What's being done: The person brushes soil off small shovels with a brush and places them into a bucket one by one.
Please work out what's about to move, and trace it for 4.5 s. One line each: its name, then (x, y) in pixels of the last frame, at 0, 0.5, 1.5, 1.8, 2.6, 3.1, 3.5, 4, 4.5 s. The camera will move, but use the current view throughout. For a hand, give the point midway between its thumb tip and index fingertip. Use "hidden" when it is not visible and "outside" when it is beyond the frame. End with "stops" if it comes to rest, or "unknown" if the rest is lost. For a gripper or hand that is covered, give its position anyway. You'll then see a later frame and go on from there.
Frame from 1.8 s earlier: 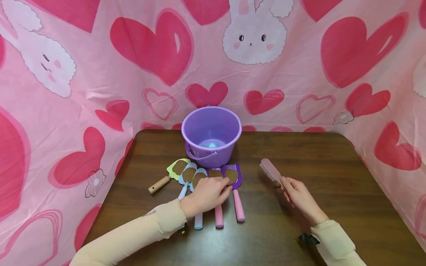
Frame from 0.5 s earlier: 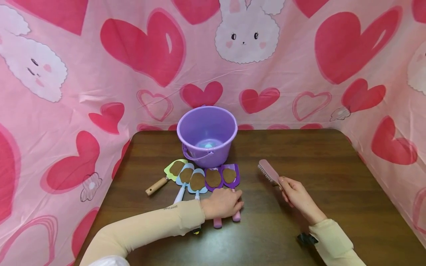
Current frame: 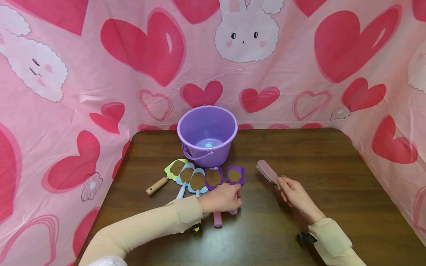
pink scrubbing brush: (271, 175) (271, 175) (257, 179) (254, 179) (254, 174) (255, 174) (255, 173) (258, 173) (253, 172)
purple shovel with pink handle: (235, 185) (236, 182) (236, 180) (237, 180) (235, 177) stops
brown soil patch: (234, 175) (246, 175) (245, 176) (244, 175) (243, 173) stops
left hand: (239, 202) (233, 192) (229, 185) (230, 185) (229, 183) stops
right hand: (279, 187) (280, 187) (268, 190) (264, 191) (265, 185) (267, 184) (266, 184) (268, 183) (264, 183)

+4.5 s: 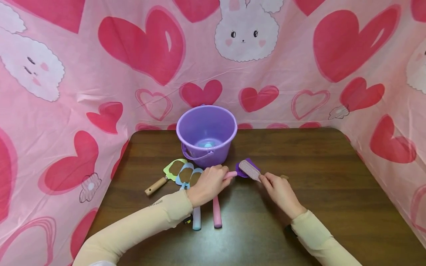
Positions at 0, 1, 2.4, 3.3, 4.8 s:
brown soil patch: (244, 170) (244, 169) hidden hidden (256, 164)

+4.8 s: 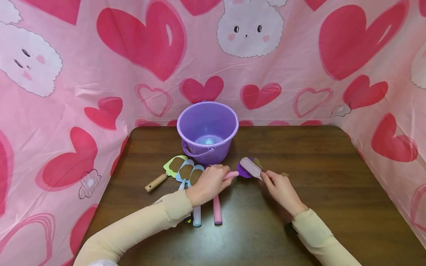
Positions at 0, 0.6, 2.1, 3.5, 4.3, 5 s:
pink scrubbing brush: (254, 171) (257, 172) (253, 174) (256, 172) (258, 170) (271, 163)
brown soil patch: (257, 163) hidden hidden hidden hidden (264, 170)
right hand: (267, 179) (268, 181) (265, 184) (268, 182) (268, 179) (279, 173)

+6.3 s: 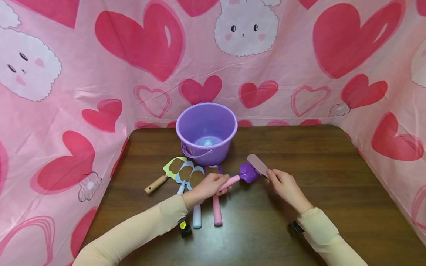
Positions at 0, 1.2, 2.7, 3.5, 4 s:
pink scrubbing brush: (262, 168) (258, 168) (262, 169) (268, 164) (278, 160)
right hand: (269, 177) (267, 179) (270, 181) (275, 174) (286, 170)

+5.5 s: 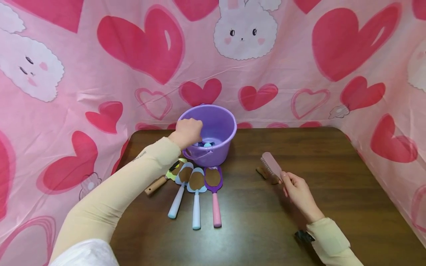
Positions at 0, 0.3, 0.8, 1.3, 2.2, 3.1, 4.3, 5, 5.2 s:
pink scrubbing brush: (274, 168) (273, 168) (273, 170) (271, 170) (270, 170) (269, 172) (266, 174) (250, 178) (247, 178)
purple shovel with pink handle: (215, 194) (215, 194) (215, 194) (215, 194) (215, 194) (214, 194) (223, 186) (227, 181) (228, 179)
brown soil patch: (212, 177) (212, 177) (212, 177) (212, 177) (212, 177) (212, 177) (233, 175) (237, 179) (237, 177)
left hand: (198, 136) (197, 136) (199, 139) (198, 132) (210, 186) (222, 211) (221, 193) (218, 187) (220, 185)
right hand: (282, 179) (281, 180) (282, 181) (280, 181) (279, 181) (278, 183) (275, 185) (260, 189) (257, 190)

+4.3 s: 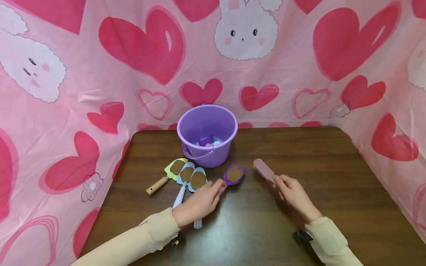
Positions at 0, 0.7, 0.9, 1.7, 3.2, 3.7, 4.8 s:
pink scrubbing brush: (267, 173) (252, 177) (248, 178) (249, 174) (250, 171) (246, 174) (247, 172)
purple shovel with pink handle: (224, 185) (228, 181) (229, 178) stops
left hand: (222, 192) (219, 187) (221, 185) (225, 182) stops
right hand: (276, 184) (261, 188) (258, 190) (260, 185) (260, 182) stops

